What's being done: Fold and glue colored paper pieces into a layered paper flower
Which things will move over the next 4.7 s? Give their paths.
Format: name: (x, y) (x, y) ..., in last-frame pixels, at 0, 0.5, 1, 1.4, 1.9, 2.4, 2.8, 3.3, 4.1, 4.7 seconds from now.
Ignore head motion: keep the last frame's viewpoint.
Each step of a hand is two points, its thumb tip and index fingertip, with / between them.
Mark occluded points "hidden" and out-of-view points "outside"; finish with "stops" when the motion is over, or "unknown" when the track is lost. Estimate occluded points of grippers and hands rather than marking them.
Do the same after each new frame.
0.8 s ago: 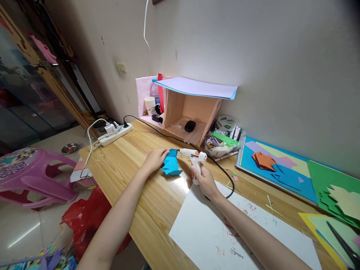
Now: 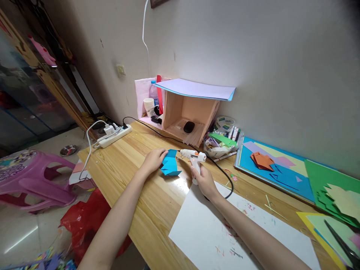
blue folded paper piece: (170, 164) (175, 155) (185, 166) (189, 169) (188, 169) (186, 181) (187, 182) (190, 181) (190, 179) (187, 171)
left hand: (168, 152)/(167, 157) (170, 147)/(168, 151) (181, 158)/(180, 161) (183, 163)/(188, 160) (184, 161)/(183, 154) (191, 173)/(191, 168) (193, 177)/(182, 178) (192, 176)/(181, 178) (191, 175)/(181, 177) (185, 165)/(178, 167)
right hand: (192, 166)/(189, 168) (190, 159)/(190, 157) (196, 178)/(200, 166) (197, 179)/(198, 173) (203, 174)/(200, 172) (195, 178)/(193, 179) (193, 181)/(193, 184) (196, 177)/(192, 177) (198, 178)/(194, 180) (193, 183)/(192, 172)

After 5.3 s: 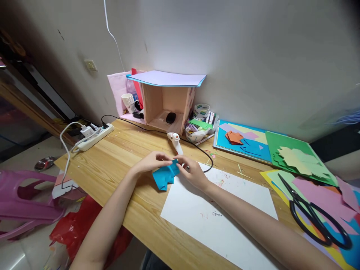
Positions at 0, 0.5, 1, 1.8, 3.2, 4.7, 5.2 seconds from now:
white hot glue gun: (174, 139) (175, 138) (177, 147) (177, 148) (178, 148) (174, 141) (174, 141)
blue folded paper piece: (165, 175) (157, 161) (157, 160) (157, 161) (155, 157) (175, 164) (178, 158)
left hand: (173, 163)/(174, 163) (160, 150)/(158, 152) (158, 150)/(156, 153) (159, 151)/(158, 153) (156, 146)/(155, 148) (171, 152)/(174, 153) (177, 164)/(179, 165)
right hand: (178, 165)/(173, 159) (174, 150)/(176, 146) (177, 159)/(174, 158) (177, 159)/(174, 157) (177, 159)/(175, 157) (184, 159)/(183, 158) (190, 156)/(187, 151)

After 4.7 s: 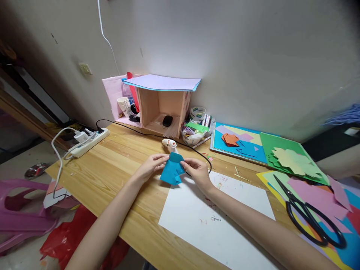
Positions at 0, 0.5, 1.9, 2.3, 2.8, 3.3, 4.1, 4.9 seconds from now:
left hand: (168, 157)/(172, 157) (175, 169)/(177, 170) (171, 170)/(171, 172) (173, 166)/(168, 171) (174, 165)/(171, 169) (175, 164)/(173, 166) (171, 160)/(173, 164) (173, 162)/(171, 161)
right hand: (181, 163)/(180, 162) (188, 160)/(184, 155) (183, 170)/(174, 166) (181, 172)/(173, 167) (181, 166)/(182, 162) (179, 169)/(181, 170) (182, 165)/(185, 169) (181, 165)/(184, 169)

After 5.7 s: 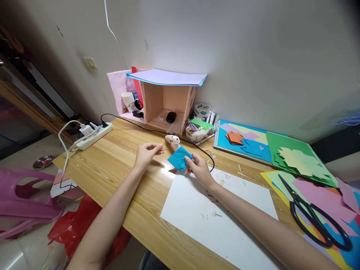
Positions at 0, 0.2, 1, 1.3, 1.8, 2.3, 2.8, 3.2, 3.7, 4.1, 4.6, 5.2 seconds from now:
blue folded paper piece: (179, 159) (179, 159) (179, 160) (179, 160) (179, 161) (177, 163) (194, 175) (214, 172) (206, 168) (203, 166) (208, 174) (205, 174)
blue folded paper piece: (252, 148) (252, 148) (252, 148) (252, 148) (252, 148) (252, 148) (252, 148) (252, 148) (249, 147) (243, 155) (227, 169) (224, 171)
left hand: (164, 145)/(162, 147) (163, 144)/(163, 147) (166, 153)/(166, 151) (166, 150)/(167, 152) (166, 149)/(166, 152) (176, 158)/(173, 161) (191, 165)/(193, 164) (218, 171)/(211, 171) (210, 166)/(203, 160) (206, 162)/(203, 162) (212, 171)/(210, 170) (211, 169)/(207, 169)
right hand: (186, 157)/(187, 161) (186, 157)/(187, 162) (185, 157)/(187, 162) (186, 158)/(186, 162) (186, 158)/(187, 163) (183, 160)/(184, 165) (205, 173)/(198, 175) (245, 157)/(237, 151) (245, 153)/(247, 142) (250, 154)/(242, 155) (230, 166)/(231, 169) (227, 167)/(228, 171)

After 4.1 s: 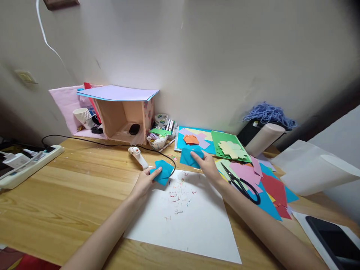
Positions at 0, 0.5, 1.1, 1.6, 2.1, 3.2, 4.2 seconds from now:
blue folded paper piece: (162, 173) (167, 178) (165, 179) (165, 179) (165, 180) (164, 187) (113, 192)
blue folded paper piece: (191, 155) (182, 170) (180, 172) (178, 174) (177, 176) (176, 180) (123, 184)
left hand: (163, 168)/(163, 169) (169, 175)/(170, 174) (168, 173)/(168, 174) (168, 173)/(167, 174) (168, 174)/(167, 174) (170, 186)/(165, 187) (115, 202)/(120, 190)
right hand: (193, 153)/(190, 155) (182, 167)/(184, 169) (180, 168)/(183, 171) (179, 171)/(182, 171) (178, 171)/(181, 172) (175, 177)/(179, 178) (158, 166)/(158, 165)

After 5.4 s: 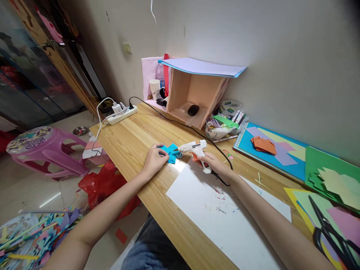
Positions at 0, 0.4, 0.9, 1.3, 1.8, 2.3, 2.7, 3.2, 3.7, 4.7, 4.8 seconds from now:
white hot glue gun: (195, 149) (193, 149) (191, 149) (191, 148) (191, 149) (193, 147) (198, 144) (202, 142) stops
right hand: (197, 156)/(196, 163) (193, 157)/(195, 165) (192, 157)/(196, 166) (192, 158)/(196, 165) (192, 157)/(191, 164) (195, 154)/(192, 163) (198, 150)/(194, 157) (203, 147)/(197, 153) (201, 148)/(195, 153) (200, 149)/(200, 158) (200, 149)/(201, 158)

